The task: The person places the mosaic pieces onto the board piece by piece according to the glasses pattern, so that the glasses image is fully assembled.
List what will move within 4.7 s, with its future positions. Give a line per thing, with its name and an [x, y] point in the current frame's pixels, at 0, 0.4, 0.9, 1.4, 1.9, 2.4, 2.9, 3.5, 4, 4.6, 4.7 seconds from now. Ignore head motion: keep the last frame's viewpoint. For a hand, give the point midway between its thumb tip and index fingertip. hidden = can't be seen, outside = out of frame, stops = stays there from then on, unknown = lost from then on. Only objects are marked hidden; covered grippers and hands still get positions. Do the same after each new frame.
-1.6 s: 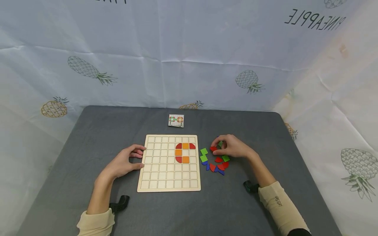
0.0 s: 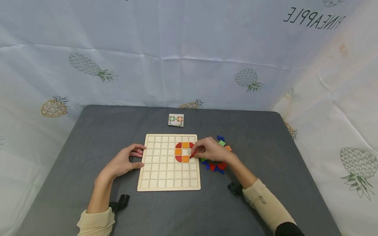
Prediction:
orange square tile: [228, 148] [228, 148] [228, 148] [228, 148] [228, 148] [227, 148] [228, 148] [215, 146] [199, 150] [193, 151] [193, 151]
right hand: [193, 158] [193, 162] [192, 160] [201, 154] [217, 146] [228, 149] [229, 150] [214, 149] [197, 153] [192, 155] [191, 155]

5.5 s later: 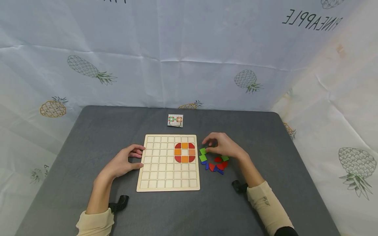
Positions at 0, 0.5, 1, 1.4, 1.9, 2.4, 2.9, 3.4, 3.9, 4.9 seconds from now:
blue semicircle tile: [222, 138] [222, 138] [222, 138] [223, 137] [223, 137] [209, 147] [197, 161] [193, 166] stops
right hand: [205, 149] [220, 141] [222, 139] [224, 139] [223, 140] [208, 150] [196, 164] [192, 169] [194, 167] [204, 165]

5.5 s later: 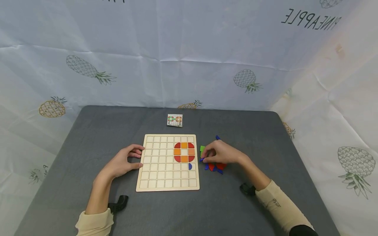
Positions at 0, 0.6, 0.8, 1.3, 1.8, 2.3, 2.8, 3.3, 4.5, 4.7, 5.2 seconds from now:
blue semicircle tile: [201, 160] [194, 168] [193, 172] [192, 175] stops
blue semicircle tile: [217, 138] [217, 138] [217, 138] [217, 138] [217, 138] [217, 138] [217, 137] [218, 136] [198, 155] [193, 163] [186, 179]
right hand: [203, 163] [196, 172] [194, 176] [192, 179] [192, 177] [192, 174] [206, 153] [218, 139] [198, 158] [193, 166] [186, 184]

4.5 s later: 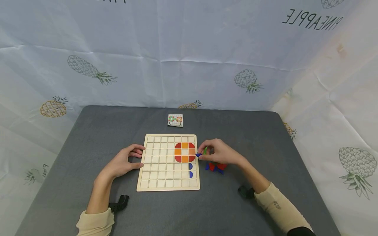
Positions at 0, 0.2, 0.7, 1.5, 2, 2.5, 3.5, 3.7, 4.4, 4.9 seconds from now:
blue semicircle tile: [198, 155] [193, 163] [186, 180] [186, 182] stops
green square tile: [205, 149] [205, 149] [205, 149] [205, 149] [204, 149] [204, 149] [204, 147] [204, 147] [190, 148] [176, 151]
right hand: [199, 158] [194, 166] [187, 184] [188, 183] [197, 161] [204, 150] [205, 149] [205, 149] [189, 151] [176, 153]

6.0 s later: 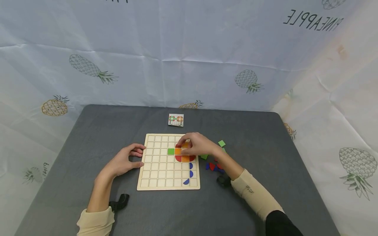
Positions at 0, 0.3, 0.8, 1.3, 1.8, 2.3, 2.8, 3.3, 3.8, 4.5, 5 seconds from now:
green square tile: [204, 157] [204, 157] [205, 157] [203, 154] [203, 154] [203, 153] [202, 153] [200, 150] [182, 149] [165, 151] [164, 152]
right hand: [179, 151] [195, 153] [204, 159] [206, 157] [205, 157] [205, 157] [205, 156] [203, 153] [184, 151] [166, 153] [164, 154]

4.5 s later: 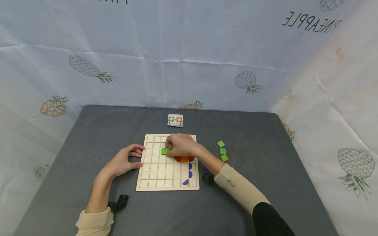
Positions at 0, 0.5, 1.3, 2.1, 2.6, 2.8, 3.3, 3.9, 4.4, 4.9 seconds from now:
red quarter-circle tile: [217, 160] [217, 160] [217, 160] [217, 159] [216, 157] [216, 157] [213, 154] [194, 148] [175, 144] [165, 144]
right hand: [166, 154] [163, 155] [187, 148] [217, 160] [216, 159] [216, 159] [213, 157] [193, 150] [174, 143] [162, 142]

